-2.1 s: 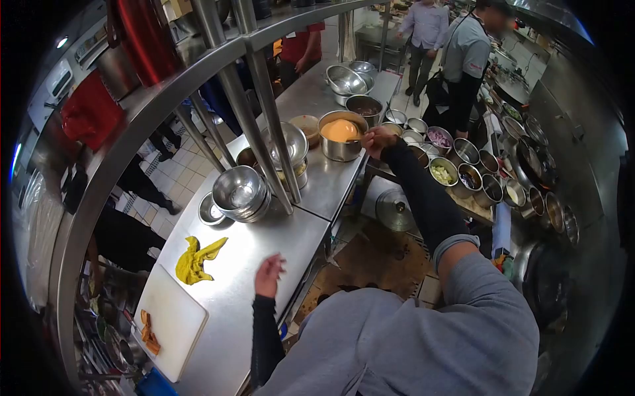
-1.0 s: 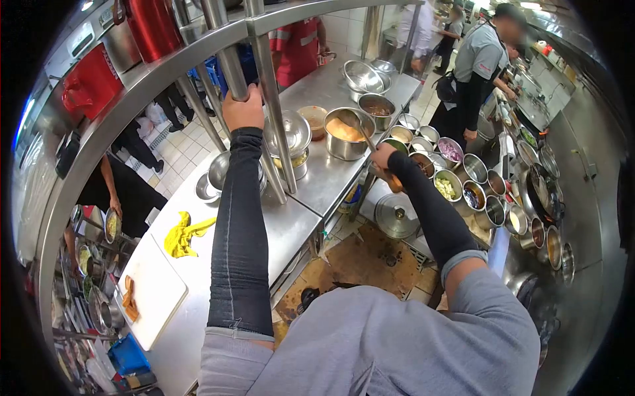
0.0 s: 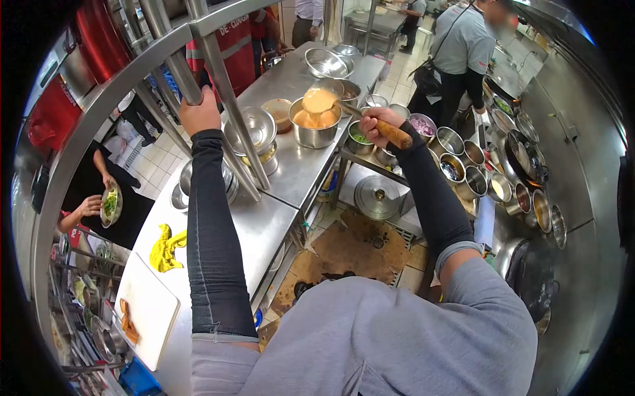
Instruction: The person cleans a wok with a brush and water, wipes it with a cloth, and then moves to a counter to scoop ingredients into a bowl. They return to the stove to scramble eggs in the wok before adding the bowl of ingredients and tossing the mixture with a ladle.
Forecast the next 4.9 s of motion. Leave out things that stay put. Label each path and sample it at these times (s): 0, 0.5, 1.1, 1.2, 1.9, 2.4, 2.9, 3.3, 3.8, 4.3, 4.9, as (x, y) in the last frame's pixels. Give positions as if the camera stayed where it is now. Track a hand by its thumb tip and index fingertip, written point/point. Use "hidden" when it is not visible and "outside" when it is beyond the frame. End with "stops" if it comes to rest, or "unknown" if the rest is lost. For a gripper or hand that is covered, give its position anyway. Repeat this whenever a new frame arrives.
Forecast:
long steel ladle with wooden handle: (355, 112) (346, 104) (330, 133) (328, 133) (335, 129) (319, 145) (334, 134) (332, 126) (510, 219) (574, 283) (551, 296)
steel bowl of rice and chopped vegetables: (110, 205) (110, 205) (110, 205) (110, 205) (110, 205) (182, 269) (238, 256) (295, 174) (413, 178) (542, 232) (554, 210)
left hand: (206, 86)/(203, 92) (206, 85)/(202, 93) (207, 85)/(202, 91) (204, 83)/(199, 89) (251, 271)/(257, 267) (211, 277)/(216, 274) (241, 288)/(245, 285) (289, 203)/(293, 201) (368, 189)/(371, 190) (486, 221)/(486, 222) (513, 198)/(514, 200)
right hand: (363, 114)/(370, 116) (359, 133)/(358, 118) (334, 143)/(336, 147) (334, 133)/(337, 135) (357, 128)/(362, 129) (355, 130)/(357, 133) (347, 134)/(351, 138) (374, 139)/(370, 144) (475, 246)/(468, 239) (548, 301)/(545, 291) (529, 306)/(528, 307)

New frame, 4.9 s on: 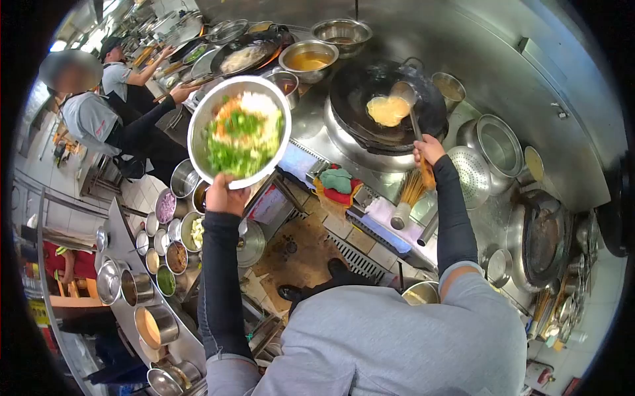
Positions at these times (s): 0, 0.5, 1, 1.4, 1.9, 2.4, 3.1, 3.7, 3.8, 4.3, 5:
long steel ladle with wooden handle: (415, 125) (387, 142) (373, 142) stops
steel bowl of rice and chopped vegetables: (239, 132) (201, 285) (152, 320) (144, 309) (159, 300) (158, 294) (156, 294) (145, 294) (149, 293) (169, 288) (147, 278)
small metal seasoning spoon: hidden hidden hidden (157, 240) (149, 215) (149, 261) (149, 257) (140, 216) (139, 214) (150, 228) (157, 221)
left hand: (229, 174)/(233, 168) (242, 297)/(243, 291) (205, 324)/(207, 316) (196, 320)/(197, 315) (207, 314)/(208, 311) (202, 312)/(204, 310) (196, 309)/(198, 306) (181, 308)/(183, 305) (183, 309)/(185, 304) (200, 307)/(204, 304) (172, 296)/(175, 292)
right hand: (414, 142)/(416, 143) (396, 168)/(403, 149) (182, 217)/(184, 219) (151, 231)/(153, 227) (148, 219)/(148, 219) (147, 254)/(148, 253) (145, 244)/(146, 246) (140, 207)/(140, 209) (137, 202)/(138, 204) (150, 221)/(151, 221) (157, 210)/(158, 211)

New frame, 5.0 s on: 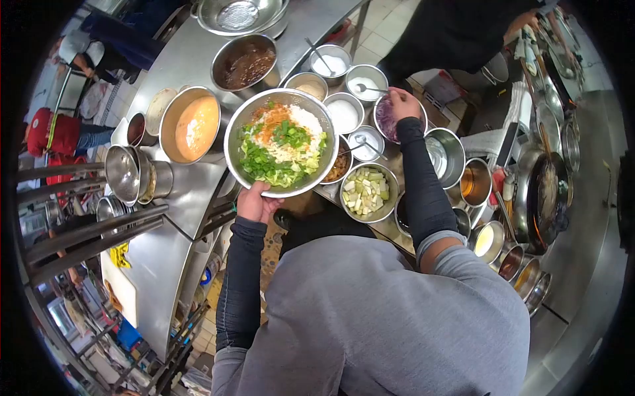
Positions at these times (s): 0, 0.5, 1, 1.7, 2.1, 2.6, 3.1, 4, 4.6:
steel bowl of rice and chopped vegetables: (281, 143) (285, 143) (294, 125) (174, 274) (144, 279) hidden hidden hidden hidden
small metal seasoning spoon: (373, 89) (369, 95) (413, 99) hidden hidden hidden hidden hidden hidden
left hand: (264, 185)/(270, 177) (266, 182)/(273, 176) (276, 161)/(282, 155) (187, 298)/(188, 290) (162, 278)/(165, 267) outside outside (355, 234)/(353, 224) (365, 268)/(366, 264)
right hand: (393, 92)/(390, 90) (386, 95)/(383, 93) (418, 98)/(412, 93) (295, 163)/(294, 160) (191, 284)/(202, 289) (387, 313)/(380, 316) (411, 351)/(403, 350) (405, 375)/(409, 371) (420, 370)/(422, 367)

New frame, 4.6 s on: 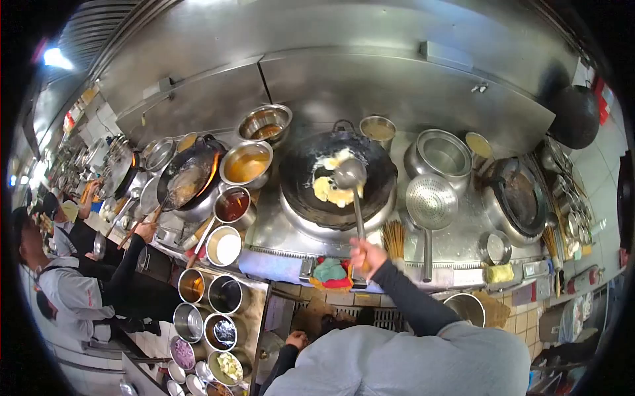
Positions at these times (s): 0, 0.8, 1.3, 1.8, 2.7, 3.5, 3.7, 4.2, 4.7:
long steel ladle with wooden handle: (358, 215) (333, 225) (336, 210) (341, 196) (357, 216) (336, 209) (355, 225) stops
left hand: (305, 334)/(305, 332) (295, 333)/(294, 331) (295, 335)/(294, 334) (294, 334)/(294, 332) (297, 350)/(295, 348) (295, 349)/(295, 348) (286, 340)/(288, 338) (295, 269)/(298, 265) (339, 227)/(333, 229)
right hand: (360, 239)/(353, 243) (330, 246)/(326, 251) (364, 223)/(362, 223) (357, 214)/(347, 217) (396, 357)/(396, 354) (337, 243)/(339, 245) (377, 266)/(378, 252) (389, 269)/(388, 249) (385, 263)/(384, 244)

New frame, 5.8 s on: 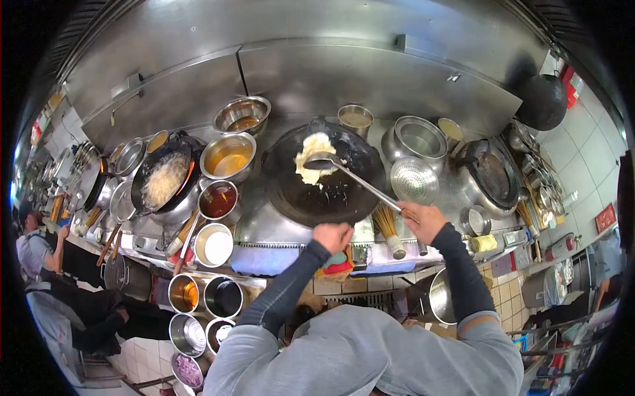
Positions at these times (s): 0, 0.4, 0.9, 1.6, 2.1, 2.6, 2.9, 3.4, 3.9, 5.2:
long steel ladle with wooden handle: (367, 186) (383, 203) (379, 204) (337, 181) (340, 199) (347, 206) (385, 217) (364, 181) (399, 218) (336, 180)
left hand: (352, 232)/(345, 234) (360, 208)/(352, 210) (350, 213)/(339, 219) (337, 210)/(333, 210) (339, 214)/(335, 209) (342, 211)/(337, 210) (348, 212)/(342, 212) (355, 232)/(348, 233) (360, 223)/(351, 226) (338, 217)/(333, 206)
right hand: (409, 221)/(402, 203) (438, 228)/(426, 211) (422, 241)/(415, 225) (362, 220)/(363, 204) (371, 237)/(367, 223) (380, 241)/(373, 221) (430, 256)/(423, 234) (399, 212)/(391, 199) (460, 243)/(445, 225) (355, 216)/(355, 203)

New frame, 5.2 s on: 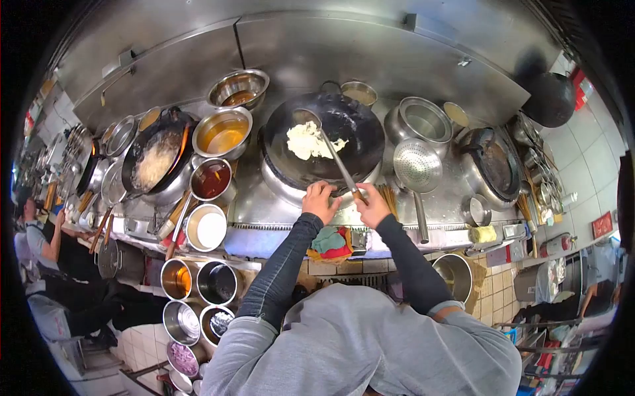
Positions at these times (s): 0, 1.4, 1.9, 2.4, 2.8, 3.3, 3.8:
long steel ladle with wooden handle: (337, 160) (383, 161) (374, 148) (363, 134) (398, 148) (410, 178) (399, 176)
steel bowl of rice and chopped vegetables: hidden hidden outside outside (293, 312) (311, 130) (323, 97)
left hand: (339, 200)/(334, 189) (332, 330)/(335, 327) outside outside (315, 340)/(300, 333) (284, 151)/(273, 133) (300, 125)/(298, 99)
right hand: (357, 200)/(358, 187) (403, 189)/(403, 192) (331, 128)/(336, 127) (361, 143)/(368, 146) (419, 178)/(410, 180) (421, 237)/(421, 237) (412, 236)/(418, 228)

